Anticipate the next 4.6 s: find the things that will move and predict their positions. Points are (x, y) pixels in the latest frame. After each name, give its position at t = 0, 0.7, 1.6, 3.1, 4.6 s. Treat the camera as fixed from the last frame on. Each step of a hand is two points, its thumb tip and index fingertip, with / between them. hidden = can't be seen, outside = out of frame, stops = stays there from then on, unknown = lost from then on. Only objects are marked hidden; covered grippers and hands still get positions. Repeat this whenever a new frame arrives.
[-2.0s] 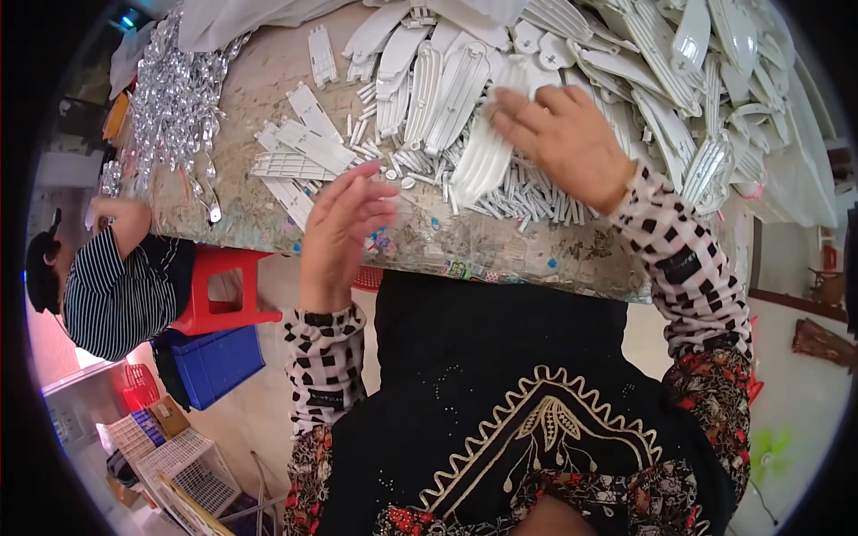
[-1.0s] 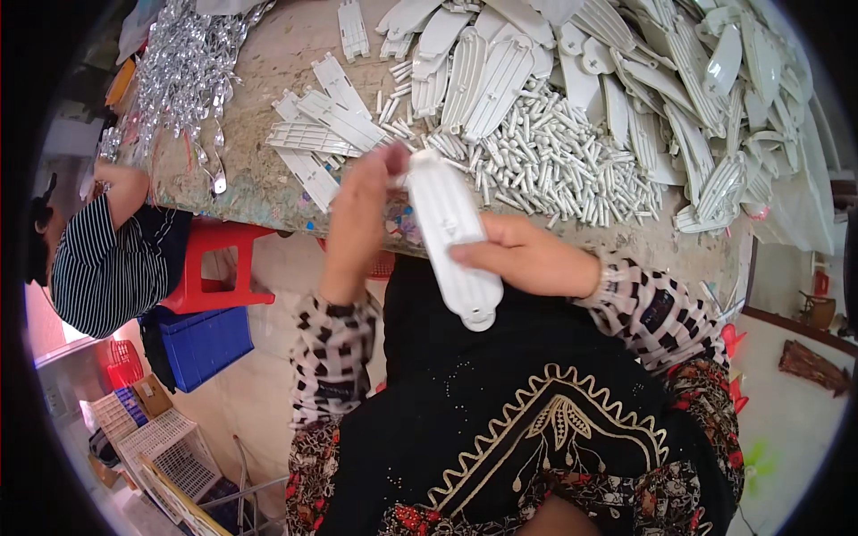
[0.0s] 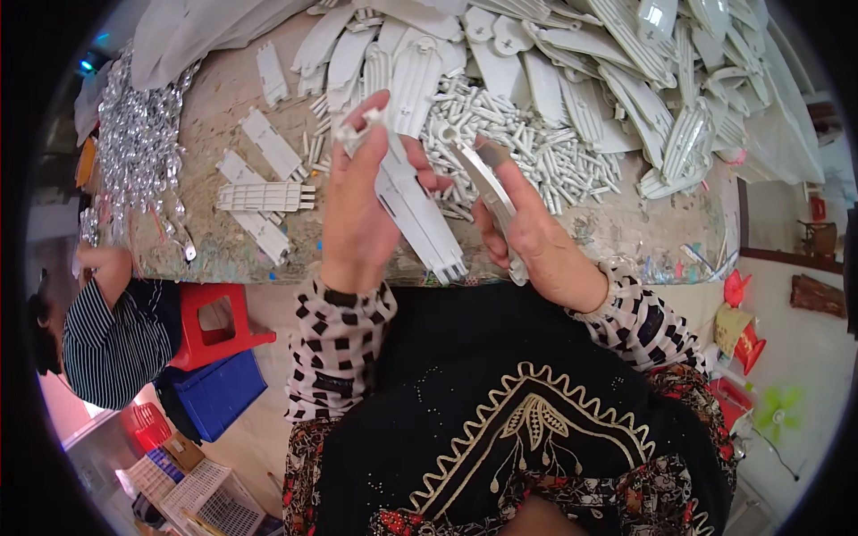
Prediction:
white curved plastic cover: (485, 192) (472, 225) (489, 265) (484, 239) (486, 272)
white flat pronged plastic plate: (409, 204) (450, 245) (483, 277) (481, 251) (487, 278)
left hand: (361, 126)/(385, 99) (412, 220)/(441, 150) (495, 279)/(468, 161) (463, 271)/(452, 260) (464, 281)/(463, 272)
right hand: (519, 217)/(476, 151) (496, 288)/(477, 202) (517, 279)/(507, 235) (527, 241)/(515, 225) (454, 222)/(466, 220)

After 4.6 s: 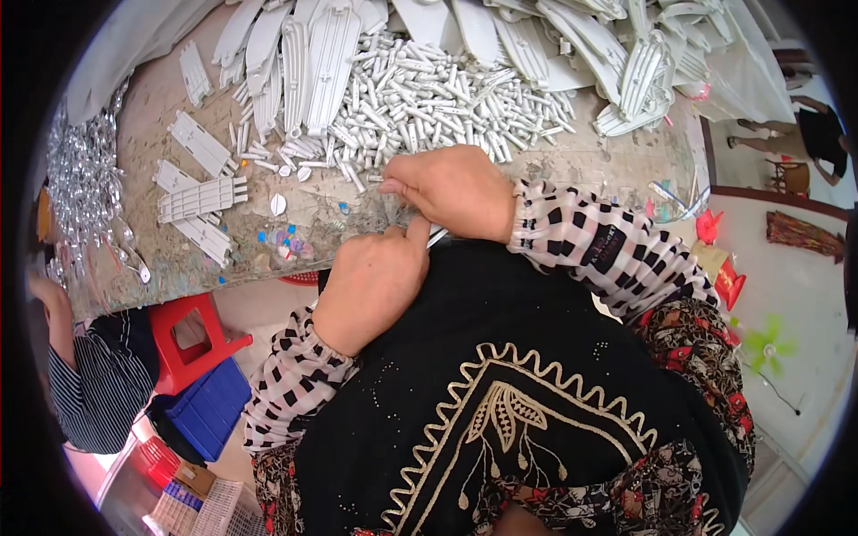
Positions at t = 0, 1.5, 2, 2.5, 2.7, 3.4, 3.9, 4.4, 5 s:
white curved plastic cover: (436, 236) (803, 241) (754, 102) hidden hidden hidden hidden hidden hidden
white flat pronged plastic plate: (437, 241) (799, 245) (752, 107) hidden hidden hidden hidden hidden hidden
white curved plastic cover: (330, 67) (330, 67) (330, 67) (330, 67) (330, 67) (334, 77) (375, 122) (459, 182) (499, 174)
white flat pronged plastic plate: (201, 200) (201, 200) (201, 200) (201, 200) (205, 203) (210, 179) (326, 216) (441, 211) (435, 207)
left hand: (414, 248)/(410, 239) (531, 185)/(543, 192) (484, 184)/(506, 189) (277, 205)/(276, 186) (209, 215)/(203, 187) (190, 210)/(188, 174) (304, 245)/(290, 175) (410, 216)/(387, 127) (308, 157)/(383, 103)
right hand: (391, 187)/(407, 182) (746, 234)/(748, 225) (768, 149)/(751, 143) (593, 107)/(574, 87) (483, 172)/(465, 146) (368, 50)/(324, 52) (415, 181)/(411, 128) (473, 254)/(458, 183) (512, 258)/(496, 141)

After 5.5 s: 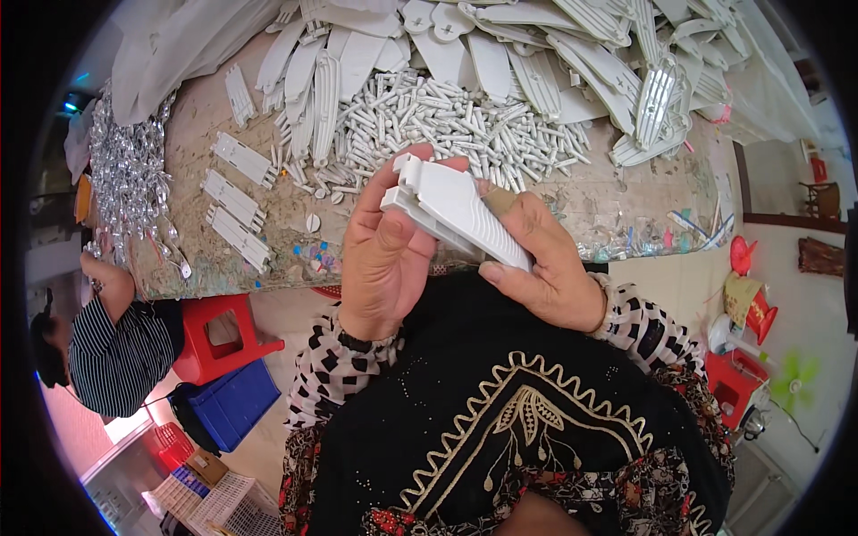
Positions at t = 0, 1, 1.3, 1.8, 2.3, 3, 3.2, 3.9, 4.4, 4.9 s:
white curved plastic cover: (465, 212) (473, 192) (463, 212) (450, 190) (476, 248) (481, 242) (477, 240) (473, 219) (476, 218) (471, 228)
white flat pronged plastic plate: (432, 228) (431, 194) (443, 226) (430, 196) (475, 257) (480, 255) (475, 254) (472, 231) (474, 231) (468, 246)
left hand: (387, 215)/(421, 148) (366, 161)/(430, 122) (408, 200)/(424, 141) (423, 172)/(419, 127) (466, 269)/(466, 160) (466, 288)/(451, 263) (467, 279)/(448, 254) (449, 259)/(441, 236) (451, 255)/(444, 238) (451, 258)/(448, 247)
right hand: (488, 277)/(480, 191) (500, 262)/(494, 177) (491, 277)/(478, 197) (468, 262)/(457, 180) (501, 274)/(490, 228) (511, 252)/(512, 232) (504, 254)/(503, 238) (515, 188)/(521, 172) (518, 224)/(514, 210) (483, 231)/(489, 217)

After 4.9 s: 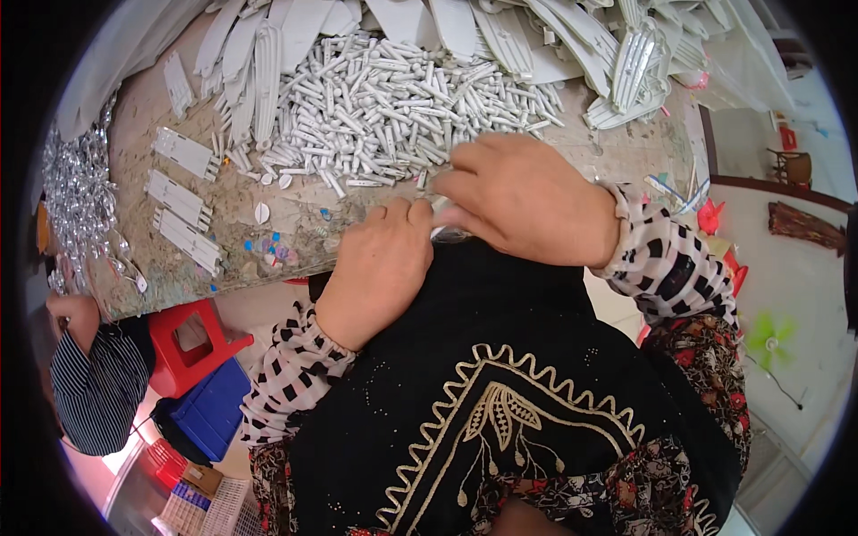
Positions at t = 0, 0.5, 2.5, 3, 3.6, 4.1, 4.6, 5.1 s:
white curved plastic cover: (440, 208) (449, 239) (679, 181) (732, 156) hidden hidden hidden hidden
white flat pronged plastic plate: (440, 230) (450, 244) (685, 186) (734, 163) hidden hidden hidden hidden
left hand: (417, 237)/(414, 226) (422, 244)/(426, 229) (539, 195)/(553, 207) (534, 195)/(549, 205) (512, 200)/(531, 205) (518, 209)/(532, 207) (519, 206)/(534, 204) (503, 184)/(512, 169)
right hand: (453, 210)/(459, 193) (404, 196)/(415, 189) (685, 226)/(688, 220) (729, 223)/(722, 202) (669, 8)/outside outside unknown

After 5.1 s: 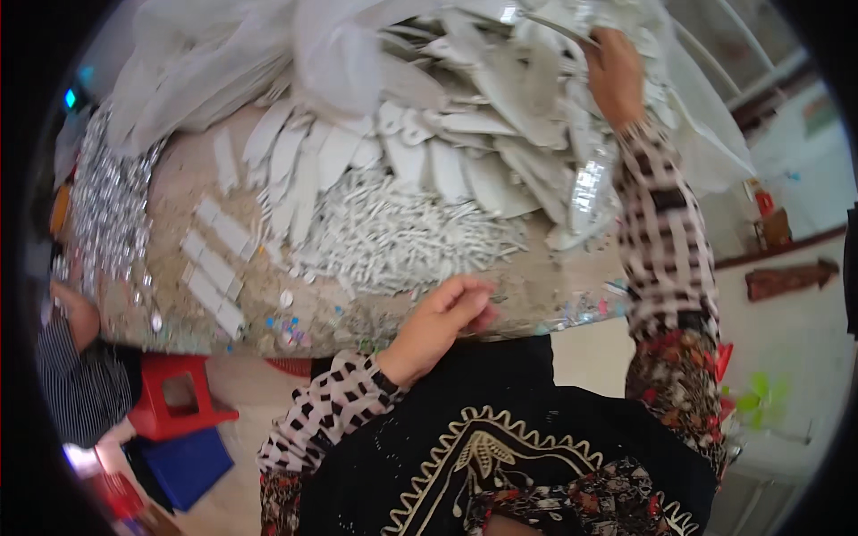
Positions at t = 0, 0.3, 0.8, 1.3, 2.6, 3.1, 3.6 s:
white curved plastic cover: (560, 29) (437, 290) (474, 305) (472, 311) (433, 262) (428, 276) (427, 269)
white flat pronged plastic plate: (227, 229) (227, 229) (227, 229) (235, 207) (405, 282) (411, 294) (417, 295)
left hand: (483, 293)/(491, 283) (411, 255)/(413, 249) (297, 253)/(293, 238) (244, 195)/(212, 190) (384, 271)/(386, 220) (396, 283)/(388, 227) (395, 263)/(397, 226)
right hand: (589, 49)/(598, 40) (454, 291)/(440, 285) (492, 278)/(458, 304) (493, 288)/(460, 310) (445, 316)/(442, 250) (440, 325)/(435, 262) (425, 324)/(426, 253)

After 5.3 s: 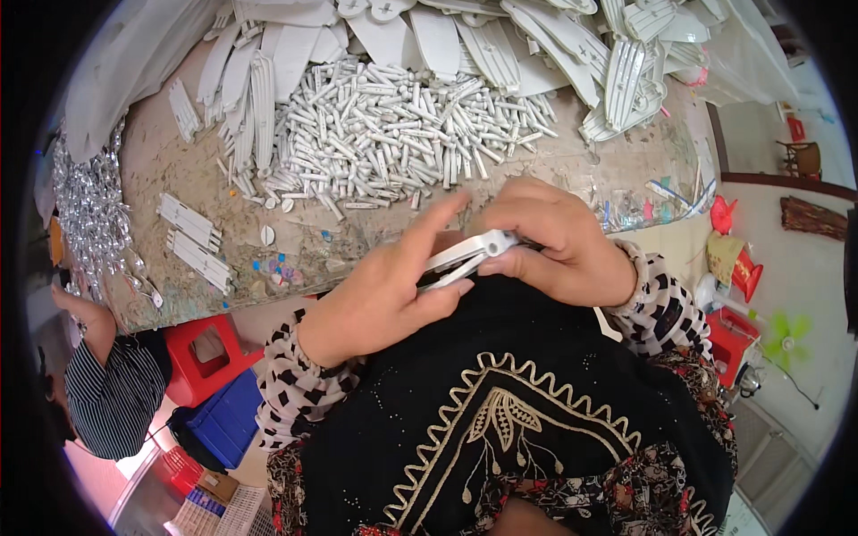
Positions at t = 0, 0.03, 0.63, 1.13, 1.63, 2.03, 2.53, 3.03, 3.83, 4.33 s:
white curved plastic cover: (464, 249) (469, 249) (433, 236) (411, 218) (422, 217) (423, 218) (443, 240) (433, 249) (626, 156) (789, 178)
white flat pronged plastic plate: (456, 271) (460, 272) (438, 252) (416, 231) (425, 231) (426, 232) (443, 254) (435, 261) (629, 161) (790, 184)
small white plastic pin: hidden hidden hidden hidden (469, 158) (451, 198) (477, 232) hidden hidden hidden
left hand: (451, 287)/(454, 200) (453, 293)/(462, 217) (426, 278)/(416, 260) (399, 255)/(385, 243) (404, 256)/(392, 230) (405, 256)/(395, 236) (411, 276)/(409, 256) (409, 277)/(411, 255) (509, 201)/(511, 183) (498, 209)/(515, 210)
right hand: (491, 260)/(478, 225) (495, 265)/(484, 234) (496, 194)/(492, 182) (461, 126)/(467, 110) (471, 173)/(463, 148) (460, 205)/(454, 185) (439, 176)/(434, 166) (400, 198)/(410, 196) (637, 229)/(633, 215) (756, 220)/(745, 225)

